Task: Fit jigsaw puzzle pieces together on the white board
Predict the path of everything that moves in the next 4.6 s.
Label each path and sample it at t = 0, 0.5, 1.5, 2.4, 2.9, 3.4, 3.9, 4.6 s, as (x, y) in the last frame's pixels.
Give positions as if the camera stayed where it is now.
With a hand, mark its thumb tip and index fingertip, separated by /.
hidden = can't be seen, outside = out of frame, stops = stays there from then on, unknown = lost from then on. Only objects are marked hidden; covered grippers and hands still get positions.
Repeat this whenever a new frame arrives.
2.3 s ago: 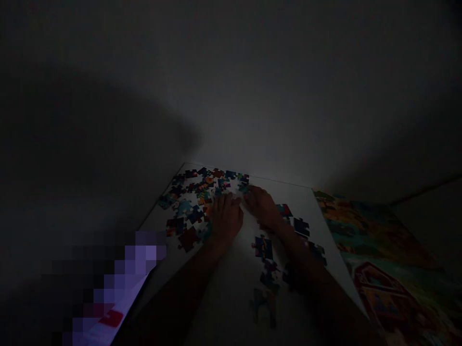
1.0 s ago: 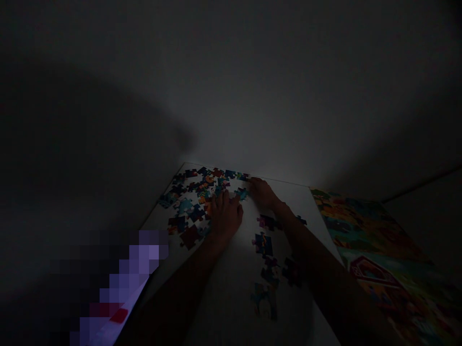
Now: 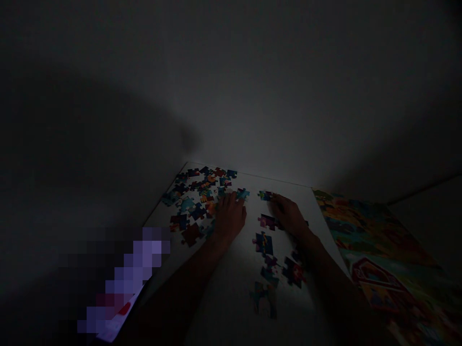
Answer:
green and blue puzzle piece: (265, 195) (265, 199) (267, 205) stops
blue puzzle piece: (232, 174) (232, 174) (232, 174) (232, 174) (232, 174) (232, 174) (232, 174) (246, 181)
dark teal puzzle piece: (226, 182) (226, 182) hidden (236, 186) (252, 189) (262, 193) stops
left hand: (242, 207)/(242, 200) (251, 212)/(254, 206) (241, 194)/(232, 185) (252, 202)/(249, 196) (262, 206)/(261, 204) (270, 211)/(269, 207) (253, 190)/(253, 186) (248, 192)/(247, 186)

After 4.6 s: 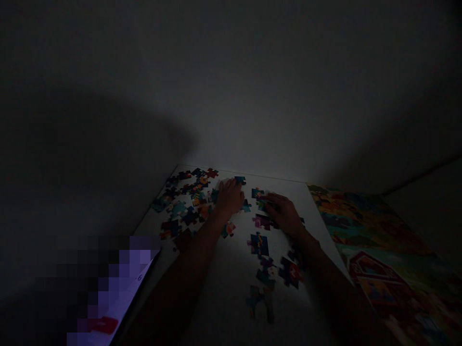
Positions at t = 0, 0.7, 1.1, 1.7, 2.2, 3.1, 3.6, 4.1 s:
blue puzzle piece: (240, 181) (250, 184) stops
red puzzle piece: (212, 173) (212, 173) (212, 173) (212, 173) (212, 173) (212, 173) (212, 173) (227, 176)
orange and dark puzzle piece: hidden (203, 181) (203, 181) (203, 181) (203, 181) (203, 182) (207, 181) (221, 182)
left hand: (241, 192)/(241, 186) (253, 199)/(253, 189) (254, 202)/(257, 190) (246, 234)/(248, 219) (233, 221)/(238, 213) (236, 216)/(234, 205) (236, 216)/(234, 204) (236, 219)/(236, 209)
right hand: (266, 204)/(261, 198) (266, 205)/(261, 198) (266, 205)/(261, 198) (266, 205)/(261, 198) (267, 205)/(263, 200) (203, 187)/(195, 181) (208, 185)/(201, 180) (225, 189)/(219, 184)

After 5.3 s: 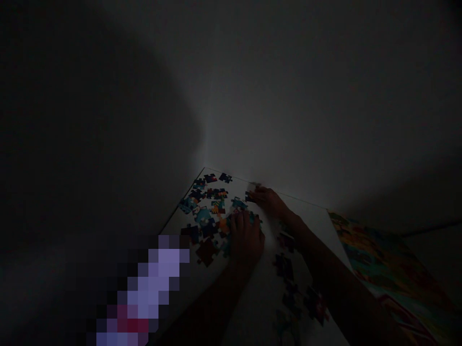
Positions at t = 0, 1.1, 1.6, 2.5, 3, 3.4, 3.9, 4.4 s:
orange and dark puzzle piece: (250, 196) (277, 209) (276, 214) (276, 219) (276, 219) (276, 219) (276, 219) hidden
orange and green puzzle piece: (218, 207) (218, 207) (218, 207) (218, 207) (218, 207) (218, 207) (225, 201) (263, 195)
right hand: (253, 198)/(247, 194) (281, 212)/(274, 201) (276, 208)/(272, 204) (226, 193)/(222, 187) (227, 195)/(222, 196) (220, 214)/(218, 202) (225, 206)/(230, 198) (266, 195)/(271, 196)

